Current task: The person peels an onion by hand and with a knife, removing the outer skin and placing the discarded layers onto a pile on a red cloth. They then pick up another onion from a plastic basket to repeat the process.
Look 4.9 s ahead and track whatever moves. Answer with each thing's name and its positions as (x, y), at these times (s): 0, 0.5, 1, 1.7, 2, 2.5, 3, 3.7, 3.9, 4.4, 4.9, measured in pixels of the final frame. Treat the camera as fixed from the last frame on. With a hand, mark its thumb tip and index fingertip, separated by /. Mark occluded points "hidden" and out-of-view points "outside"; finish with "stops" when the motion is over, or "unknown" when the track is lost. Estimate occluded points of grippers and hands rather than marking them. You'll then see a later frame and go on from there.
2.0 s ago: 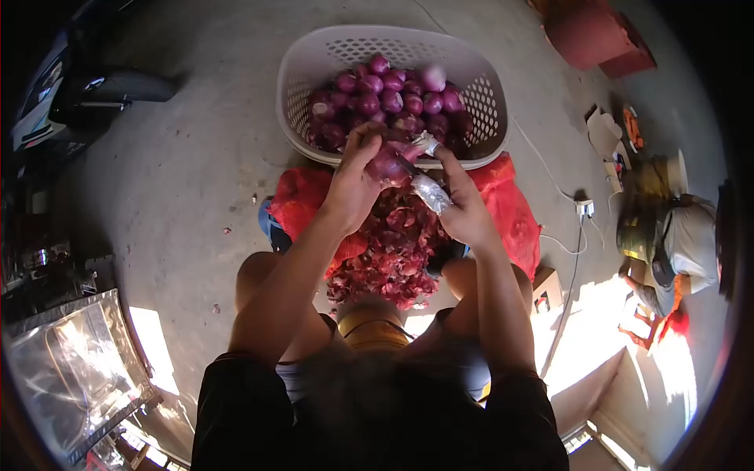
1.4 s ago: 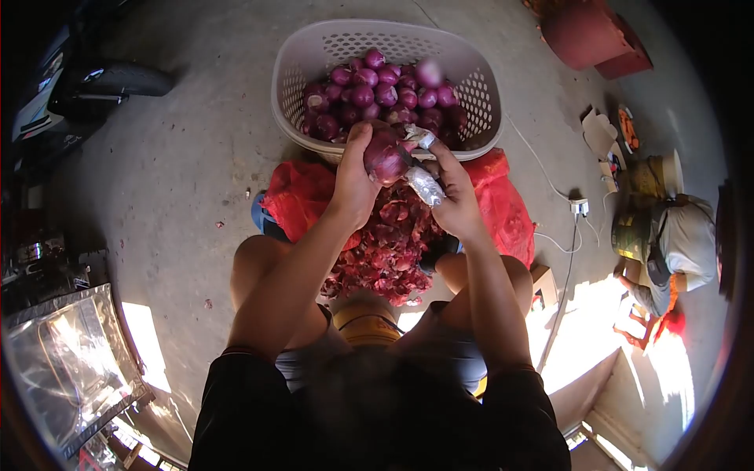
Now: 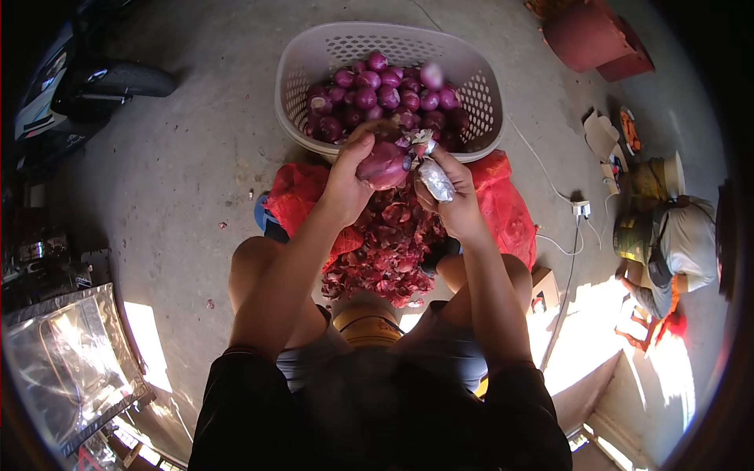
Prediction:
large red onion: (383, 164) (374, 159) (376, 201) (376, 197) (372, 193) (374, 182) (372, 170) (365, 172) (361, 161) (375, 170) (374, 168)
small knife with dark blue handle: (418, 165) (448, 184) hidden hidden hidden hidden (425, 189) (421, 184) stops
left hand: (361, 134)/(391, 123) (352, 134)/(388, 122) (388, 177)/(397, 172) (373, 162)/(385, 166) (370, 159)/(383, 157) (351, 155)/(387, 164) (347, 145)/(393, 152) (330, 142)/(374, 147) (329, 145)/(376, 147) (354, 152)/(383, 146) (372, 162)/(378, 144)
right hand: (420, 180)/(413, 143) (454, 159)/(443, 129) (474, 175)/(460, 146) (428, 203)/(432, 178) (435, 202)/(432, 168) (432, 215)/(427, 169) (417, 211)/(418, 167) (427, 183)/(423, 151) (412, 205)/(412, 162) (407, 200)/(414, 158) (416, 203)/(414, 167)

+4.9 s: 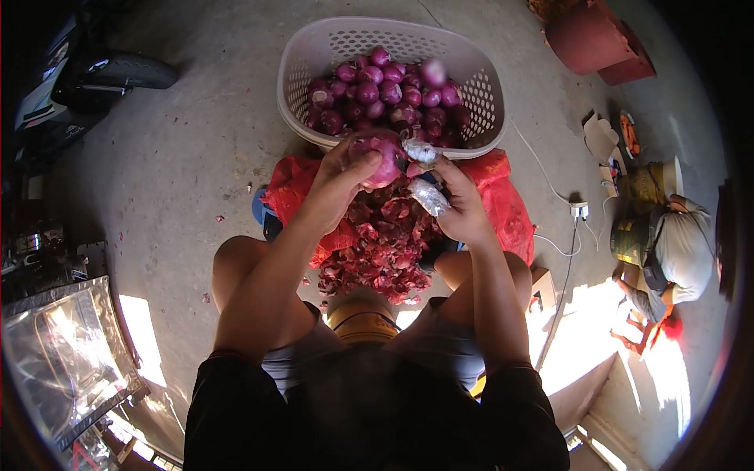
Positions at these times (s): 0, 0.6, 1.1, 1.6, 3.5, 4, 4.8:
large red onion: (377, 159) (382, 163) (380, 163) (390, 171) (404, 189) (402, 195) (397, 199)
small knife with dark blue handle: (424, 174) (431, 157) (435, 149) (429, 173) (442, 184) (440, 187) (435, 188)
left hand: (376, 153)/(382, 135) (380, 167)/(387, 134) (379, 187)/(379, 124) (403, 204)/(379, 133) unknown
right hand: (418, 196)/(417, 159) (428, 175)/(426, 148) (430, 162)/(428, 138) (405, 181)/(413, 141) (418, 192)/(421, 149) (414, 200)/(414, 155) (406, 207)/(407, 157)

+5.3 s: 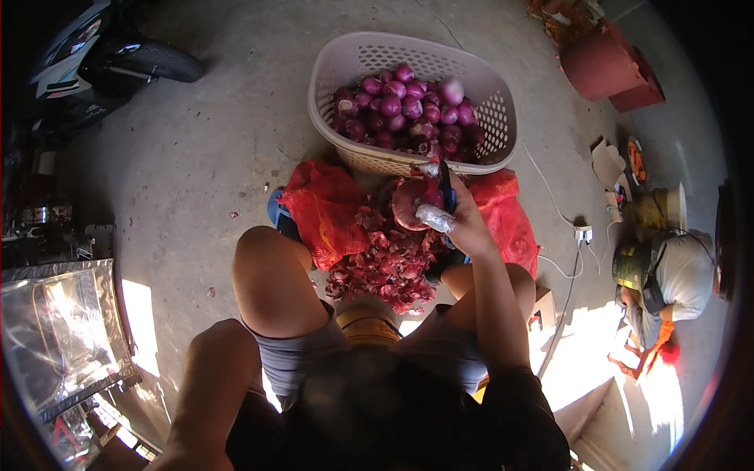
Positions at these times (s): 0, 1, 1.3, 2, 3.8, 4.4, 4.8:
small knife with dark blue handle: (448, 194) (445, 194) (445, 196) (440, 198) (432, 199) (433, 200) (443, 195)
right hand: (419, 212)/(427, 164) (419, 214)/(425, 168) (416, 213)/(425, 168) (411, 220)/(418, 171) (404, 223)/(412, 176) (405, 224)/(414, 171) (414, 211)/(424, 162)

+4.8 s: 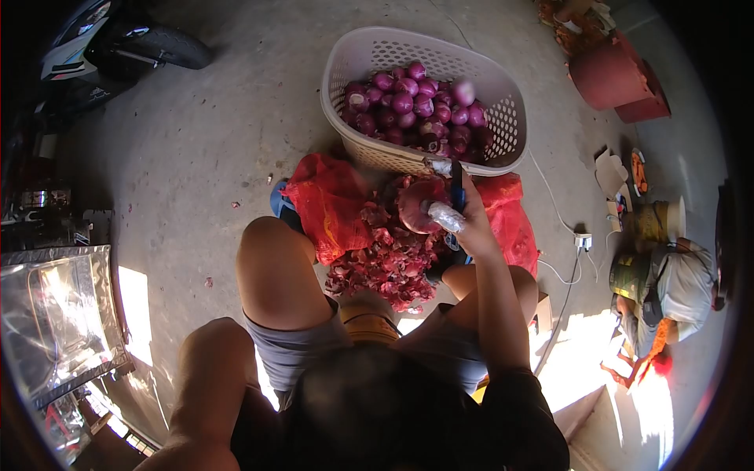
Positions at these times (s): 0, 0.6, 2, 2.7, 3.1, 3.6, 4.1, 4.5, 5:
large red onion: (421, 205) (437, 192) (401, 170) (395, 162) stops
small knife with dark blue handle: (457, 194) (478, 190) (492, 175) (425, 185) (425, 185) (443, 174) (429, 186) (435, 179) (449, 169)
right hand: (429, 209)/(440, 161) (447, 199)/(462, 155) (460, 174)/(471, 165) (423, 205)/(437, 164) (420, 204)/(429, 171) (435, 190)/(448, 154) (422, 204)/(432, 170) (425, 196)/(432, 166) (441, 180)/(449, 152)

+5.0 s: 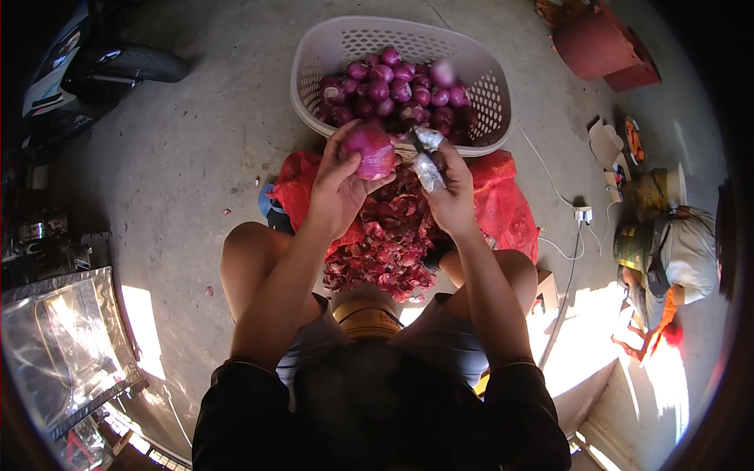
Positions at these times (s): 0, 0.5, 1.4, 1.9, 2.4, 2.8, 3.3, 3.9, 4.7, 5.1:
small knife with dark blue handle: (424, 153) (403, 174) (410, 175) (419, 171) (411, 176) (419, 167) (412, 176) (421, 167) (423, 162) (432, 155)
left hand: (356, 153)/(357, 123) (375, 170)/(357, 123) (386, 178)/(365, 120) (389, 179)/(369, 122) (388, 176)/(365, 124) (389, 178)/(366, 126) (389, 179)/(368, 125) (387, 180)/(367, 125) (384, 181)/(366, 129) (366, 182)/(357, 124)
right hand: (416, 167)/(422, 135) (397, 190)/(401, 148) (409, 196)/(412, 158) (412, 189)/(413, 156) (407, 198)/(414, 155) (410, 184)/(412, 151) (407, 196)/(413, 158) (411, 183)/(418, 145) (413, 172)/(416, 143) (423, 164)/(427, 137)

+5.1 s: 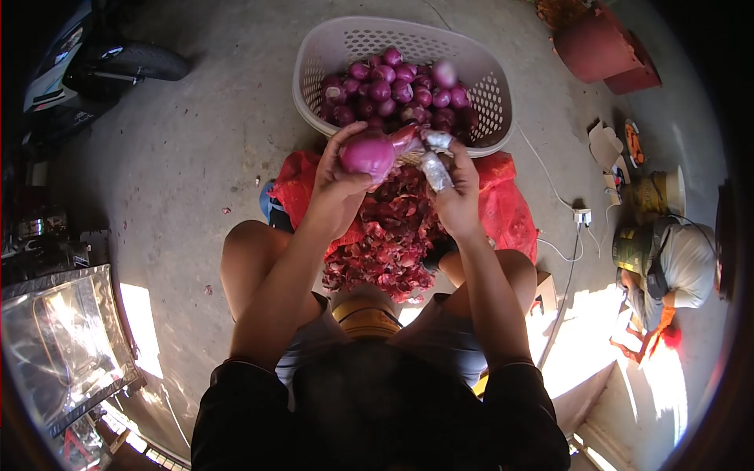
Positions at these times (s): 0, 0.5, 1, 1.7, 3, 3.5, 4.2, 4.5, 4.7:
small knife with dark blue handle: (434, 154) (424, 186) (416, 176) (412, 179) (396, 178) (390, 174) (402, 173) stops
left hand: (368, 180)/(360, 122) (371, 183)/(360, 125) (381, 188)/(372, 128) (376, 188)/(365, 129) (339, 157)/(360, 127) (335, 151)/(363, 127) (387, 178)/(351, 130) (393, 184)/(357, 135) (395, 188)/(360, 137)
right hand: (425, 164)/(429, 137) (422, 205)/(428, 156) (410, 194)/(414, 160) (409, 196)/(410, 162) (413, 206)/(402, 176) (402, 208)/(393, 179) (404, 194)/(412, 155) stops

